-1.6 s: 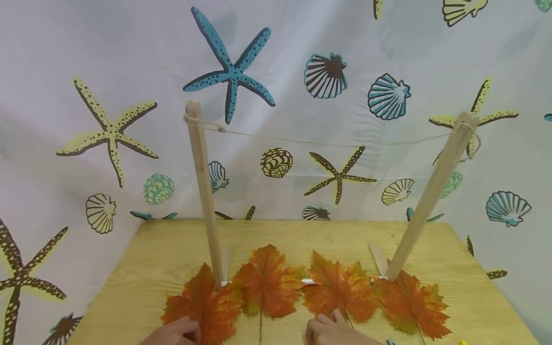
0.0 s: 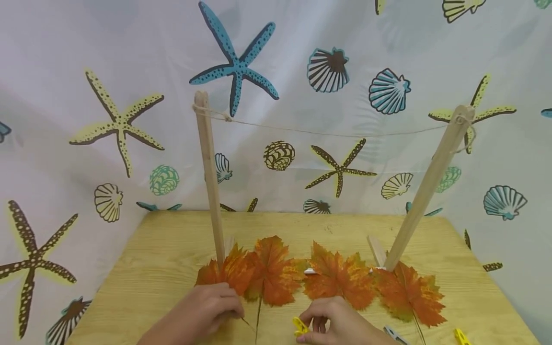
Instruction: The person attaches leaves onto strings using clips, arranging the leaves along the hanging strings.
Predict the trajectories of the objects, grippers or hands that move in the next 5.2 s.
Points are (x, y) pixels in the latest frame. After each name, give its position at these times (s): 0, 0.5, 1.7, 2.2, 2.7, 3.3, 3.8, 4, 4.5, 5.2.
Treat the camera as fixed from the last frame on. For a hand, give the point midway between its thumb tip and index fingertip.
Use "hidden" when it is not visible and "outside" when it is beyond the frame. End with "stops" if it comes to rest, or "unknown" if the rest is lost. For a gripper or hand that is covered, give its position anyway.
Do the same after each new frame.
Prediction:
orange maple leaf: (223, 278) (227, 284) (253, 298) (253, 288) (253, 268) (259, 239) (254, 221) (256, 211) (251, 201) (251, 191)
yellow clothespin: (301, 328) (298, 314) (290, 272) (281, 248) (264, 215) (256, 171) (250, 147) (248, 133) (241, 114) (239, 107)
left hand: (231, 301) (243, 290) (255, 255) (248, 243) (241, 224) (242, 196) (238, 180) (238, 170) (236, 159) (236, 151)
right hand: (282, 312) (281, 303) (275, 265) (263, 240) (246, 212) (240, 177) (232, 152) (229, 140) (223, 120) (222, 108)

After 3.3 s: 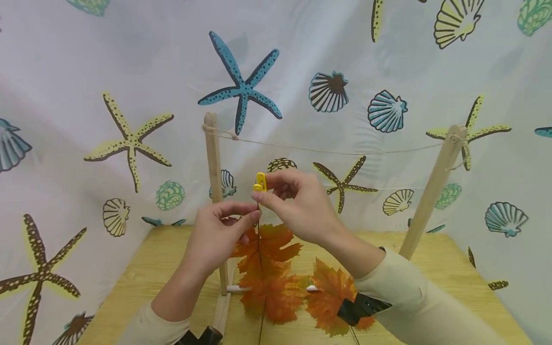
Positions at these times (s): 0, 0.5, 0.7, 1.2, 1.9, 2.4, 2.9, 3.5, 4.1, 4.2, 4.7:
orange maple leaf: (262, 252) (258, 234) (260, 224) (255, 214) (255, 204) (250, 205) (249, 207) (247, 213) (252, 216) (255, 218) (254, 229)
yellow clothespin: (260, 185) (255, 162) (254, 149) (248, 131) (246, 125) (248, 127) (246, 130) (250, 131) (249, 136) (248, 138) (253, 154)
left hand: (247, 209) (243, 194) (244, 184) (241, 174) (242, 165) (239, 167) (238, 170) (238, 170) (238, 172) (239, 173) (241, 178)
right hand: (245, 190) (238, 167) (235, 155) (231, 137) (230, 126) (232, 127) (229, 133) (234, 135) (232, 138) (232, 141) (238, 147)

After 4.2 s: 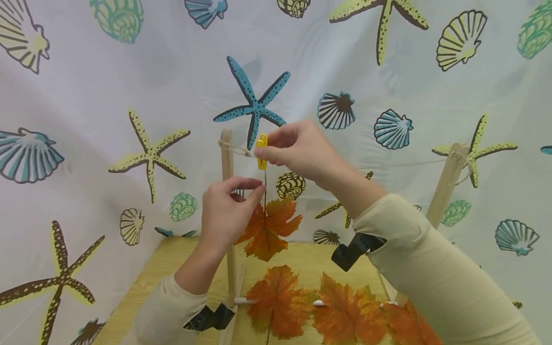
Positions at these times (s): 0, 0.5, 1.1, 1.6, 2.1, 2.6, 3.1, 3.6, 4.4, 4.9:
orange maple leaf: (267, 227) (265, 238) stops
yellow clothespin: (261, 151) (265, 166) stops
left hand: (251, 184) (253, 189) (250, 191) (248, 194) (248, 204) (251, 211) (252, 219) (256, 232) (257, 249) (254, 255)
right hand: (246, 155) (252, 160) (257, 163) (270, 173) (274, 194) (277, 207) (279, 219) (280, 230) (285, 249) (288, 256)

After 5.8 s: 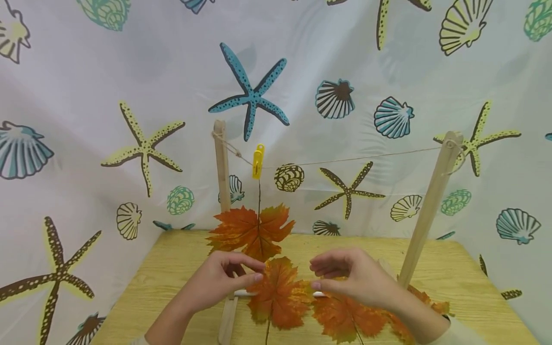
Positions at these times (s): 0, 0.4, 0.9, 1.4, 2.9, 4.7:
left hand: (251, 262) (252, 271) (254, 279) (256, 285) (262, 305) (268, 316)
right hand: (293, 264) (294, 272) (297, 286) (301, 295) (318, 321) unknown

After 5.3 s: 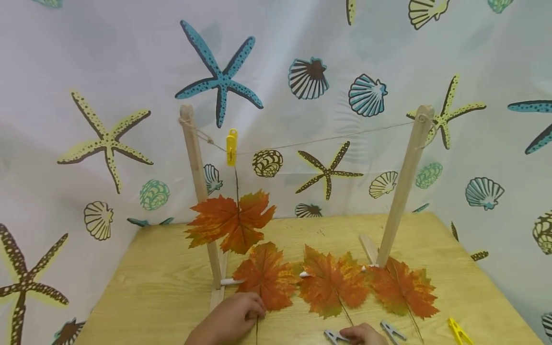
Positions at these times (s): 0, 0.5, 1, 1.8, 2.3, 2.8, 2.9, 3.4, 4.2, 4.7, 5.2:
orange maple leaf: (265, 276) (260, 279) (259, 281) (262, 288) (263, 287) (267, 285) (267, 284) (261, 276) (265, 284) (276, 286) (281, 282)
gray clothespin: (336, 337) (333, 336) (332, 333) (329, 326) (327, 319) (328, 313) (330, 312) (328, 308) (323, 300) (320, 279) (313, 265)
left hand: (251, 304) (257, 307) (261, 305) (268, 301) (272, 295) (276, 290) (277, 287) (279, 274) (284, 256) (284, 236) (280, 233)

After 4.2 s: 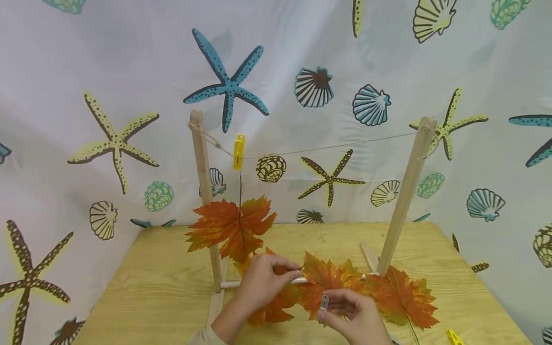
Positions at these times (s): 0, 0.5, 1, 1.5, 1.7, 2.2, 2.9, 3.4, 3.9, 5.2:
orange maple leaf: (267, 288) (277, 290) (282, 287) (280, 279) (279, 275) (276, 260) (273, 245) (274, 237) (275, 225) (277, 219)
gray clothespin: (323, 306) (321, 284) (314, 270) (309, 253) (309, 249) (303, 230) (297, 202) (291, 184) (286, 170) (275, 146)
left hand: (286, 261) (286, 241) (282, 238) (278, 233) (277, 229) (273, 217) (269, 202) (269, 194) (267, 186) (267, 177)
right hand: (302, 288) (299, 270) (292, 257) (287, 243) (286, 236) (283, 219) (278, 195) (273, 179) (269, 169) (257, 143)

